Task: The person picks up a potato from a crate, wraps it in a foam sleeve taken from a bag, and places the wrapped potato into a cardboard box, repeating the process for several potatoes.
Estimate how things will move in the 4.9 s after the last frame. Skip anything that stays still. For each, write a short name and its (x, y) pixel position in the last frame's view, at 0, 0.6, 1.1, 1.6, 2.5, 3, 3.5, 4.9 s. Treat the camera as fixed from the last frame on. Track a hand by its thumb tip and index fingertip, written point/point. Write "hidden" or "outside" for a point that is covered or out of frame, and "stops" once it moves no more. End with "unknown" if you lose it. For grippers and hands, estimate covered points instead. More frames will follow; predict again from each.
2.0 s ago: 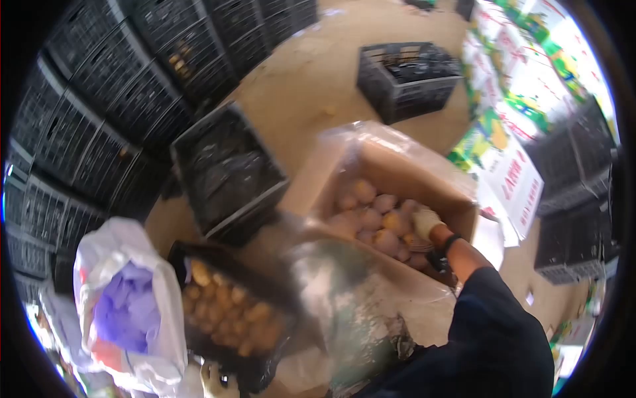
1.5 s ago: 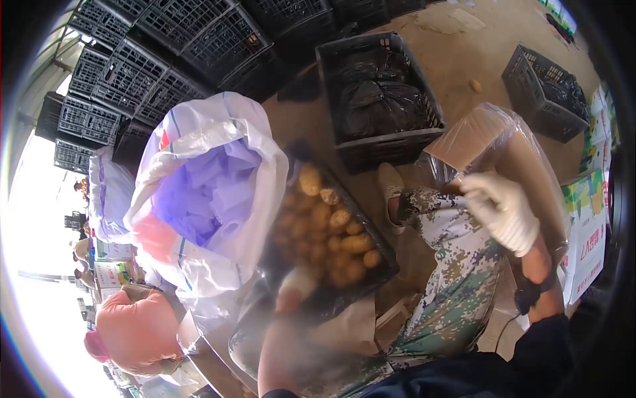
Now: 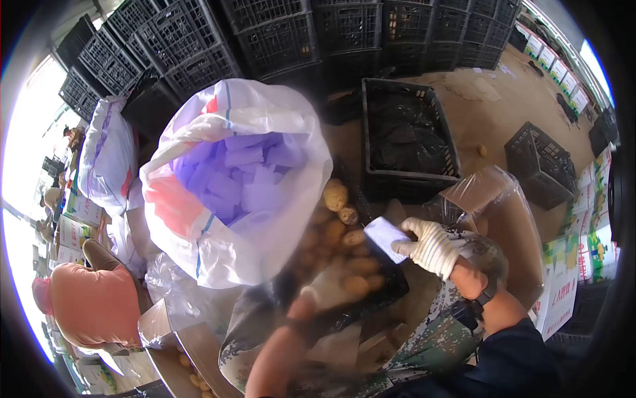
yellow potato: (353, 287) (414, 362) (413, 341) (448, 303) (491, 243) hidden hidden hidden
purple foam sleeve: (388, 239) (405, 336) (419, 327) (451, 298) (491, 243) hidden hidden hidden
left hand: (368, 293)/(374, 279) (421, 381)/(425, 345) (419, 360)/(396, 307) (440, 326)/(449, 309) (327, 297)/(317, 276) (321, 286)/(312, 282) (318, 286)/(315, 276) (323, 280)/(314, 273)
right hand: (395, 246)/(398, 236) (405, 327)/(395, 326) (415, 323)/(401, 318) (467, 303)/(441, 289) (491, 245)/(489, 236) (375, 230)/(365, 215) (258, 202)/(242, 165) (361, 278)/(374, 273)

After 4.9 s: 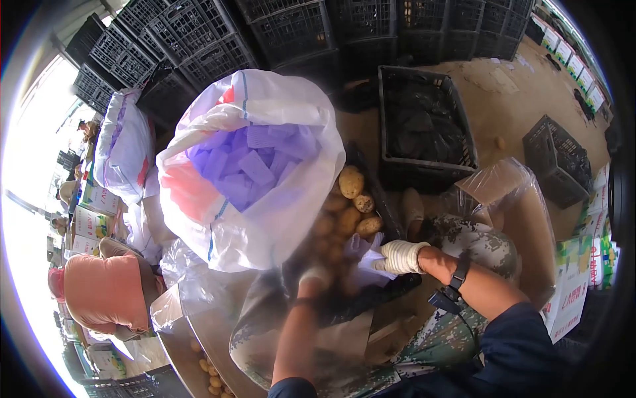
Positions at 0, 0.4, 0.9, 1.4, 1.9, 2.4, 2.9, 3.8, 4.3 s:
yellow potato: hidden hidden hidden hidden (352, 288) (370, 348) (392, 337) (404, 294) (528, 220)
purple foam sleeve: (368, 259) (365, 242) (365, 235) (371, 227) (364, 262) (384, 319) (408, 318) (405, 286) (528, 223)
left hand: (336, 268)/(328, 261) (335, 273)/(329, 268) (335, 272)/(331, 268) (343, 273)/(338, 264) (359, 298)/(366, 277) (373, 363)/(370, 329) (388, 359)/(401, 319) (406, 308)/(406, 289) (334, 247)/(324, 228)
right hand: (373, 267)/(387, 263) (370, 253)/(375, 240) (366, 244)/(368, 236) (371, 232)/(375, 217) (369, 269)/(366, 266) (383, 322)/(384, 308) (401, 302)/(388, 308) (450, 283)/(427, 273) (534, 221)/(540, 199)

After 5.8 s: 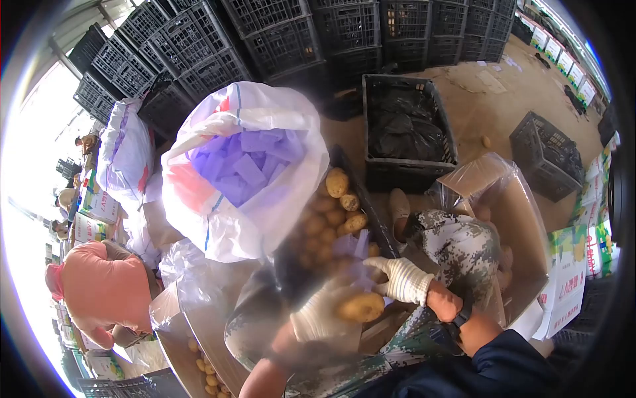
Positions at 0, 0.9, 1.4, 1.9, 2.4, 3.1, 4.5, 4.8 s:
yellow potato: (361, 307) (378, 307) (385, 265) (510, 206) hidden hidden hidden hidden
purple foam sleeve: (365, 273) (396, 294) (388, 259) (513, 211) hidden hidden hidden hidden
yellow potato: hidden hidden hidden hidden hidden (346, 298) (381, 315) (385, 298)
purple foam sleeve: hidden hidden hidden hidden hidden (359, 272) (395, 296) (391, 276)
left hand: (359, 328)/(364, 285) (368, 310)/(372, 283) (396, 282)/(385, 248) (303, 253)/(299, 237) (307, 261)/(300, 250) (345, 315)/(341, 276) (373, 335)/(373, 293) (388, 316)/(357, 274)
right hand: (373, 288)/(367, 261) (397, 294)/(381, 291) (418, 258)/(407, 250) (516, 207)/(521, 190) (339, 241)/(339, 235) (366, 275)/(366, 268) (388, 316)/(369, 304) (405, 277)/(404, 270)

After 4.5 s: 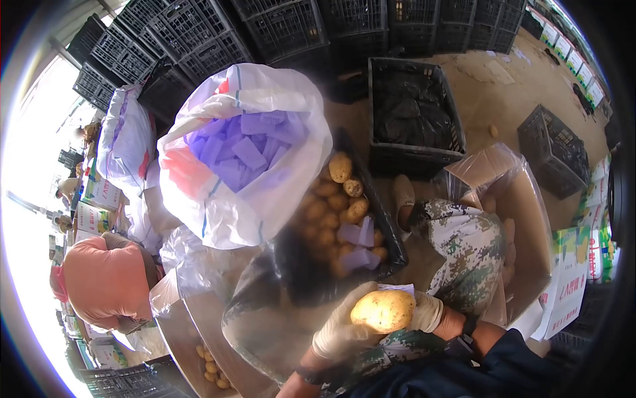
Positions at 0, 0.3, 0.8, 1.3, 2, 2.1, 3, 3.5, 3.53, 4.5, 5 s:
yellow potato: (383, 310) (388, 292) (467, 229) hidden hidden hidden hidden hidden hidden hidden hidden
purple foam sleeve: (397, 290) (395, 268) (468, 221) hidden hidden hidden hidden hidden hidden hidden hidden
yellow potato: hidden hidden hidden hidden (319, 236) (319, 239) (377, 332) (378, 304) (377, 303) (494, 216) hidden
purple foam sleeve: hidden hidden hidden hidden (355, 225) (360, 229) (384, 306) (397, 294) (398, 294) (494, 210) hidden
left hand: (373, 332)/(375, 286) (389, 311)/(360, 265) (420, 262)/(429, 234) (335, 239)/(328, 229) (326, 244)/(329, 230) (327, 250)/(329, 233) (377, 347)/(381, 309) (377, 320)/(388, 288) (376, 318)/(387, 286) (395, 264)/(400, 246) (348, 263)/(340, 249)
right hand: (390, 311)/(371, 297) (409, 270)/(408, 263) (489, 217)/(475, 203) (385, 221)/(377, 216) (356, 231)/(357, 220) (360, 233)/(359, 224) (379, 311)/(379, 303) (386, 297)/(373, 287) (383, 303)/(370, 288) (504, 209)/(493, 193) (398, 225)/(395, 214)

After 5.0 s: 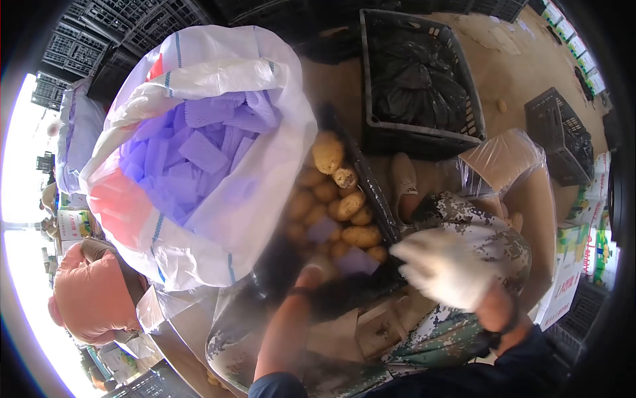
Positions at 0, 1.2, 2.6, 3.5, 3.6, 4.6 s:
yellow potato: hidden (324, 310) (403, 339) hidden hidden hidden
purple foam sleeve: (358, 262) (378, 267) (403, 323) hidden hidden hidden
purple foam sleeve: (322, 230) (322, 230) (322, 230) (320, 232) (320, 233) (359, 240)
left hand: (341, 267)/(330, 248) (327, 334)/(328, 290) (419, 343)/(417, 338) (381, 260)/(383, 252) (381, 262)/(383, 254) (304, 357)/(346, 303)
right hand: (415, 265)/(412, 248) (388, 275)/(388, 260) (434, 350)/(431, 325) (336, 248)/(335, 242) (334, 246)/(335, 244) (382, 274)/(373, 261)

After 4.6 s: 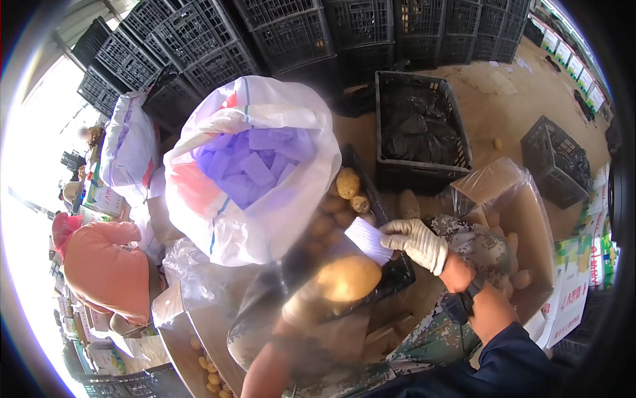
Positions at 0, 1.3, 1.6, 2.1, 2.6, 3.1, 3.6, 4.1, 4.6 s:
large yellow potato: (349, 278) (390, 331) (390, 317) (394, 331) (390, 349) (386, 314) (444, 302) (525, 221) hidden
purple foam sleeve: (369, 240) (391, 308) (403, 299) (406, 308) (407, 328) (400, 295) (453, 296) (536, 221) hidden
left hand: (325, 283)/(357, 265) (382, 347)/(392, 315) (370, 329)/(386, 294) (365, 339)/(386, 300) (364, 351)/(385, 309) (395, 324)/(375, 297) (439, 314)/(433, 283) (423, 332)/(428, 299) (418, 338)/(423, 319)
right hand: (382, 242)/(376, 237) (402, 300)/(392, 307) (404, 309)/(382, 307) (397, 340)/(386, 318) (411, 337)/(390, 327) (413, 311)/(417, 302) (470, 299)/(450, 272) (538, 223)/(528, 217) (491, 292)/(496, 287)

